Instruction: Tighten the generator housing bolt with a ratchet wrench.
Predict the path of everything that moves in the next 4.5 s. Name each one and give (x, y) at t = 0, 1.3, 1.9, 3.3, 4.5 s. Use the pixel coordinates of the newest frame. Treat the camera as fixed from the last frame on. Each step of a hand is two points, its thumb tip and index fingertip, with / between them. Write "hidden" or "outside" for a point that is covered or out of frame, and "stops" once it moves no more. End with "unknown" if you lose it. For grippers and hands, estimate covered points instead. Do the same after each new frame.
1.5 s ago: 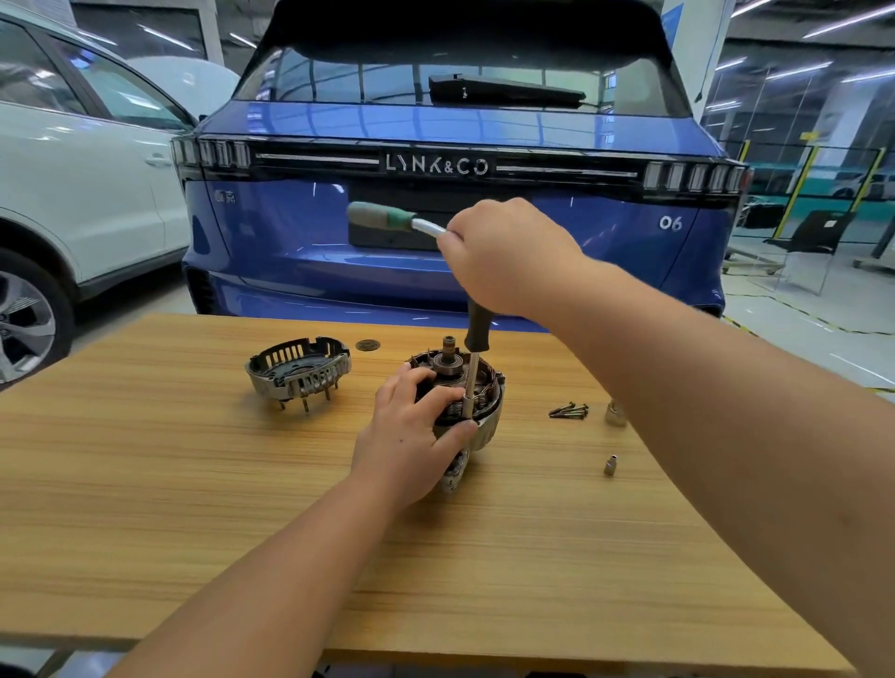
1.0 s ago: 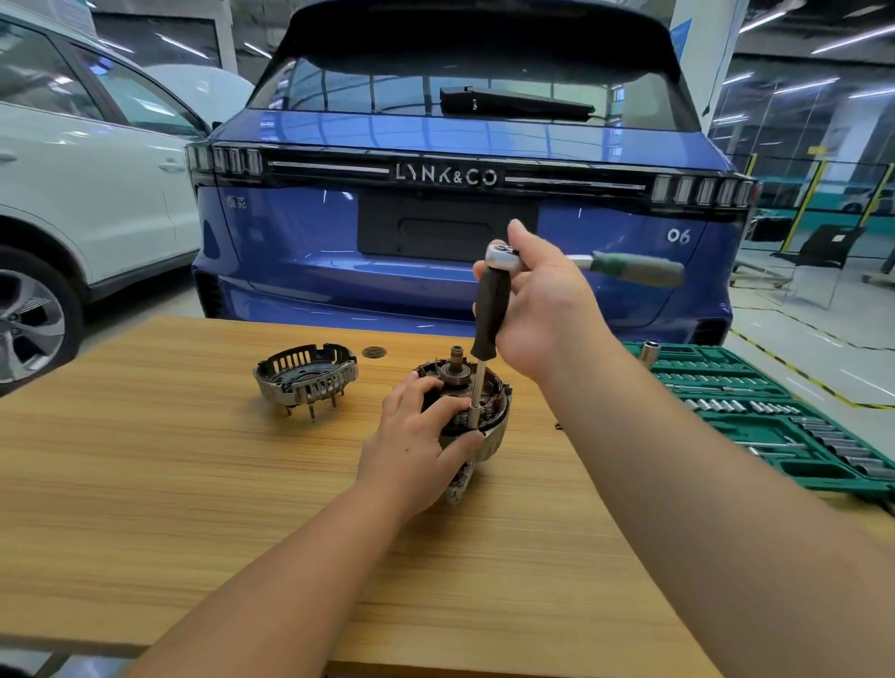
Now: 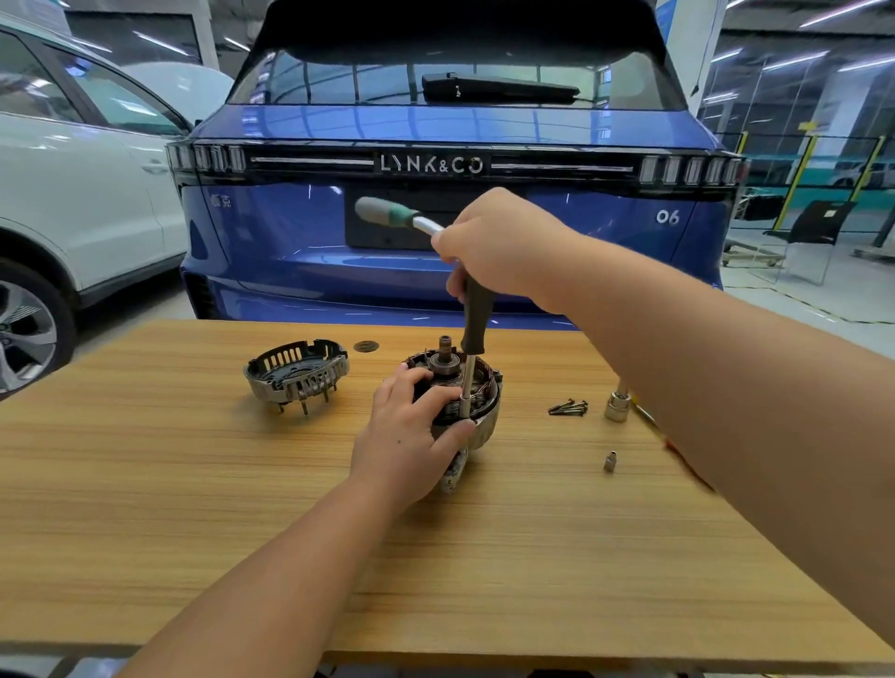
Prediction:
green-handled ratchet wrench with black socket extension: (428, 226) (547, 244) (541, 243) (522, 245) (473, 237)
right hand: (442, 242)/(446, 269) (496, 215)/(469, 232) (471, 242)/(471, 234) (459, 242)/(457, 239) (465, 233)/(461, 235)

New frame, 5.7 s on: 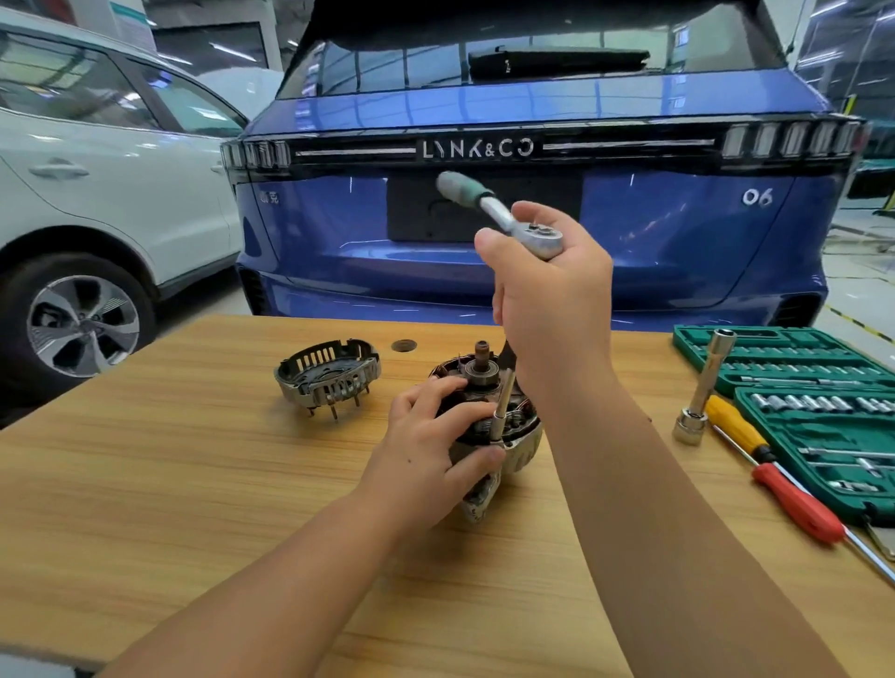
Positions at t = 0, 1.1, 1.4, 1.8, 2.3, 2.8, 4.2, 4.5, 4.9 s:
green-handled ratchet wrench with black socket extension: (506, 219) (478, 247) (580, 220) (508, 262) (570, 255) (521, 217) (487, 220) (556, 264) (447, 258)
left hand: (501, 449)/(491, 397) (507, 446)/(498, 410) (508, 446)/(499, 408) (509, 447)/(500, 410) (510, 445)/(501, 416) (507, 442)/(502, 409) (507, 441)/(500, 408) (508, 440)/(499, 408) (510, 441)/(495, 414)
right hand: (491, 229)/(512, 208) (501, 234)/(492, 220) (497, 255)/(500, 208) (509, 234)/(478, 207) (467, 265)/(477, 208) (501, 236)/(504, 245) (493, 237)/(497, 240) (465, 265)/(475, 205) (461, 244)/(468, 222)

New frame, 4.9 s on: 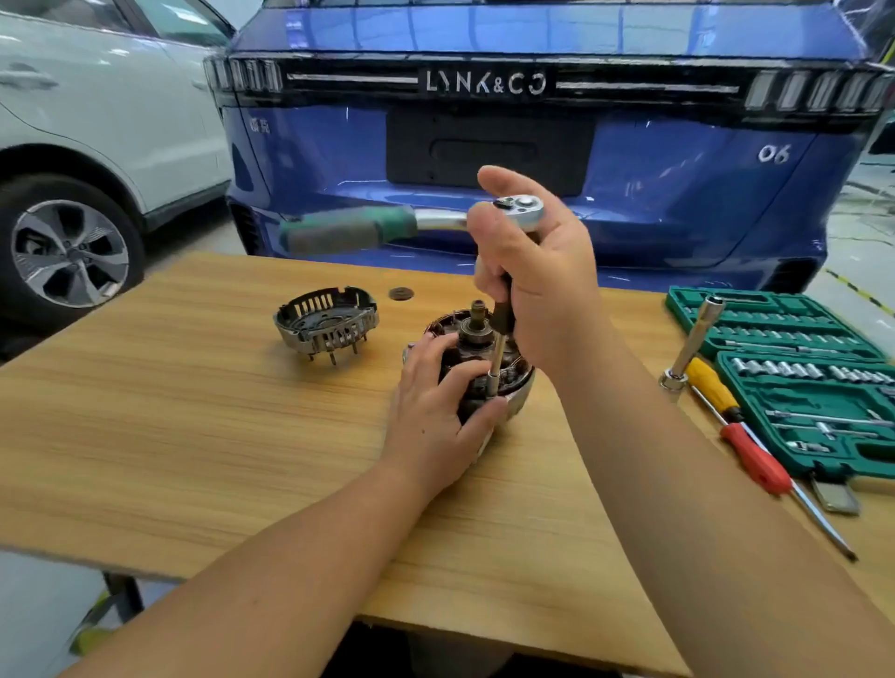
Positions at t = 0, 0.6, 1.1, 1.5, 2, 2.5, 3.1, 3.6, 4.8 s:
green-handled ratchet wrench with black socket extension: (450, 221) (537, 179) (551, 185) (523, 231) (599, 235) (487, 182) (497, 237) (571, 233) (534, 186)
right hand: (464, 209)/(472, 183) (501, 234)/(518, 220) (484, 229)/(492, 187) (517, 200)/(484, 169) (482, 224)/(496, 170) (493, 206)/(492, 202) (488, 215)/(479, 174) (494, 232)/(502, 170) (506, 209)/(507, 206)

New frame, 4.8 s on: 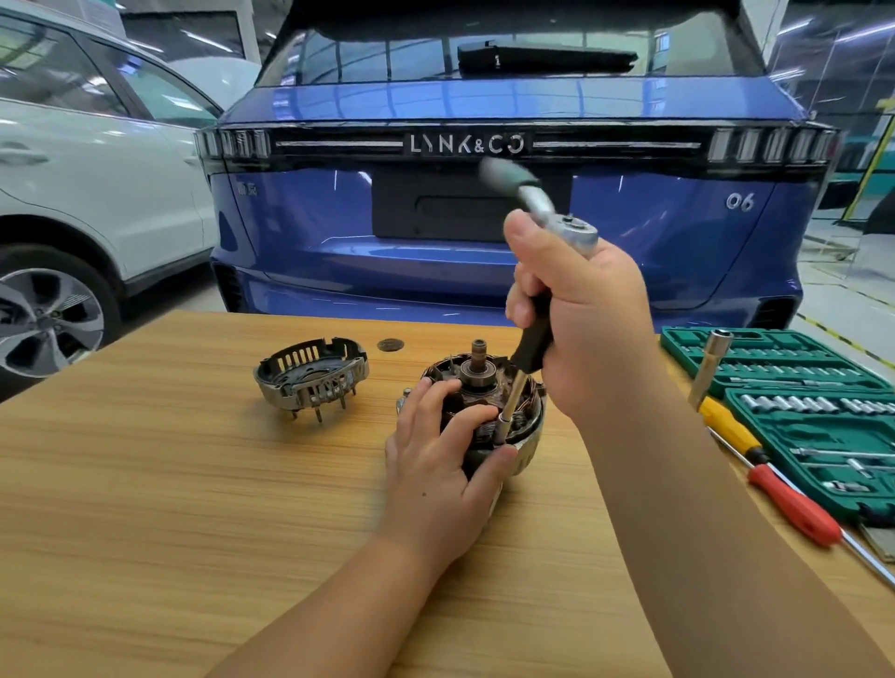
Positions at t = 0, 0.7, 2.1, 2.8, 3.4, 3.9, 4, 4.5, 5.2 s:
green-handled ratchet wrench with black socket extension: (541, 207) (486, 216) (585, 265) (524, 259) (556, 202) (542, 238) (535, 252) (590, 212) (491, 211)
right hand: (513, 232)/(512, 230) (512, 227)/(508, 221) (520, 250)/(500, 190) (478, 268)/(489, 185) (494, 257)/(501, 213) (511, 259)/(521, 188) (531, 262)/(501, 191) (502, 249)/(503, 210) (496, 229)/(497, 229)

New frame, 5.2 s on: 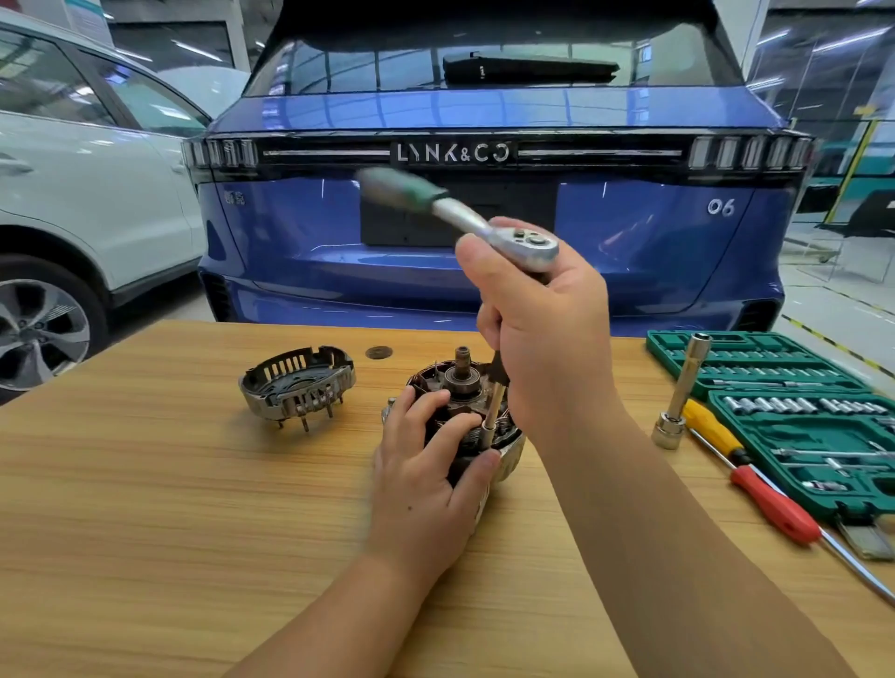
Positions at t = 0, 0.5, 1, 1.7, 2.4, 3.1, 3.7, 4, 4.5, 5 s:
green-handled ratchet wrench with black socket extension: (468, 221) (516, 269) (551, 219) (460, 220) (562, 261) (584, 247) (568, 221) (504, 264) (589, 228) (525, 262)
right hand: (473, 238)/(475, 238) (472, 271)/(479, 214) (486, 247)/(480, 229) (460, 241)/(477, 233) (513, 257)/(476, 205) (469, 258)/(483, 199) (497, 241)/(497, 227) (467, 266)/(473, 198) (489, 242)/(498, 218) (515, 233)/(486, 210)

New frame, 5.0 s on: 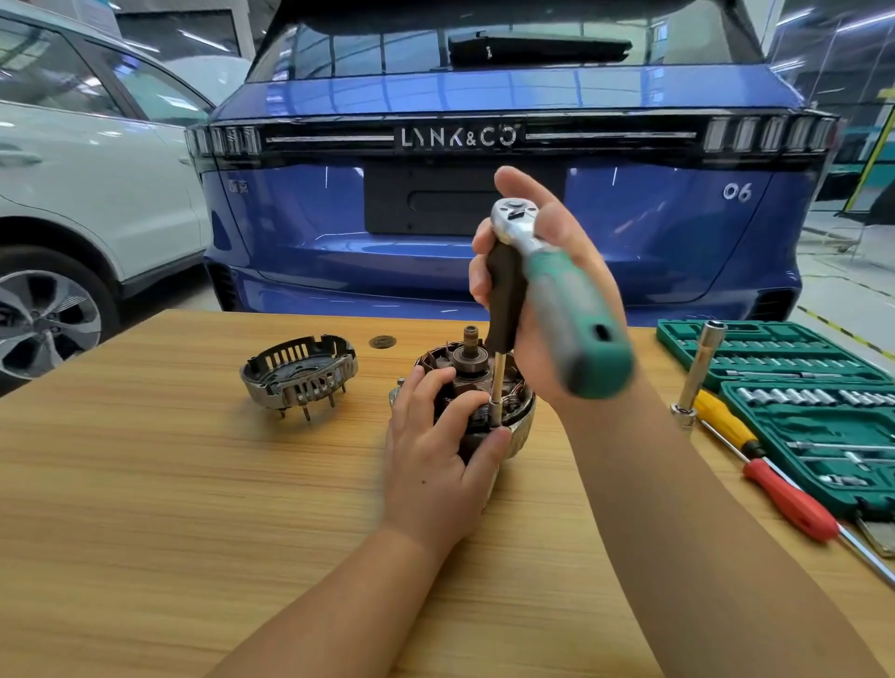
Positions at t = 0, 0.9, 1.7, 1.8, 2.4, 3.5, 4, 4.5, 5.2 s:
green-handled ratchet wrench with black socket extension: (527, 243) (530, 236) (490, 237) (502, 190) (549, 250) (572, 196) (501, 249) (576, 192) (547, 191)
right hand: (517, 211)/(486, 188) (499, 202)/(494, 184) (500, 214)/(489, 196) (498, 213)/(501, 218) (527, 198)/(479, 175) (493, 217)/(495, 213) (516, 215)/(484, 170) (478, 245)/(497, 190) (501, 209)/(508, 226)

